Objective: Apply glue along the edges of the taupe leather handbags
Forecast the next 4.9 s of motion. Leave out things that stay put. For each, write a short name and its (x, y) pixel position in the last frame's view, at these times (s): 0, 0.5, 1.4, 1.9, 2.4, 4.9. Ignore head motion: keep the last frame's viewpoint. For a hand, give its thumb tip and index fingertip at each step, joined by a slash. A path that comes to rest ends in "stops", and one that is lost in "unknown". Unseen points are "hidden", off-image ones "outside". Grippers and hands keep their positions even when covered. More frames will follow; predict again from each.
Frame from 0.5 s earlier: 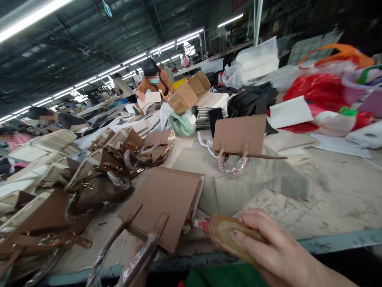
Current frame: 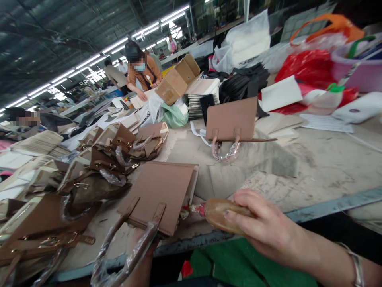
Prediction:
amber glue squeeze bottle with red nozzle: (224, 215) (225, 213) (226, 207) (224, 191) (224, 191) (220, 207)
right hand: (246, 215)/(228, 217) (246, 216)/(231, 218) (237, 214)/(227, 204) (231, 196)/(226, 188) (231, 196)/(225, 187) (232, 210)/(223, 212)

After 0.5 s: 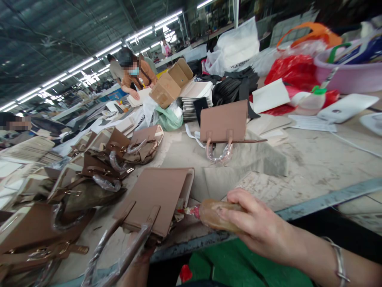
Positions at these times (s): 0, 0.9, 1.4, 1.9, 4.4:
amber glue squeeze bottle with red nozzle: (217, 215) (219, 209) (217, 193) (218, 192) (213, 209)
right hand: (238, 217)/(224, 220) (230, 215)/(220, 206) (225, 197)/(219, 189) (225, 197)/(218, 189) (225, 212)/(217, 214)

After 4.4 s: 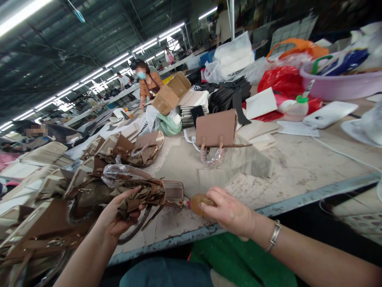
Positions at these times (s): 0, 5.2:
amber glue squeeze bottle with red nozzle: (202, 205) (203, 184)
right hand: (212, 207)/(204, 209) (209, 187)/(203, 181)

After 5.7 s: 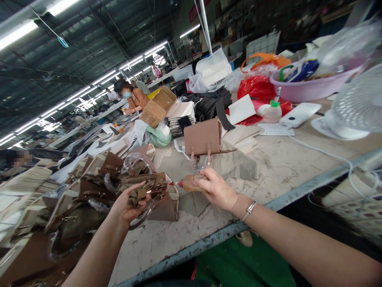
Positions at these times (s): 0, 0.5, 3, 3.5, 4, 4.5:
amber glue squeeze bottle with red nozzle: (192, 183) (190, 177) (192, 180) (191, 173) (192, 179) (193, 173)
right hand: (203, 187)/(194, 187) (202, 179)/(187, 180) (205, 183)/(195, 183) (201, 178)/(194, 172) (200, 182)/(193, 177) (197, 177)/(198, 170)

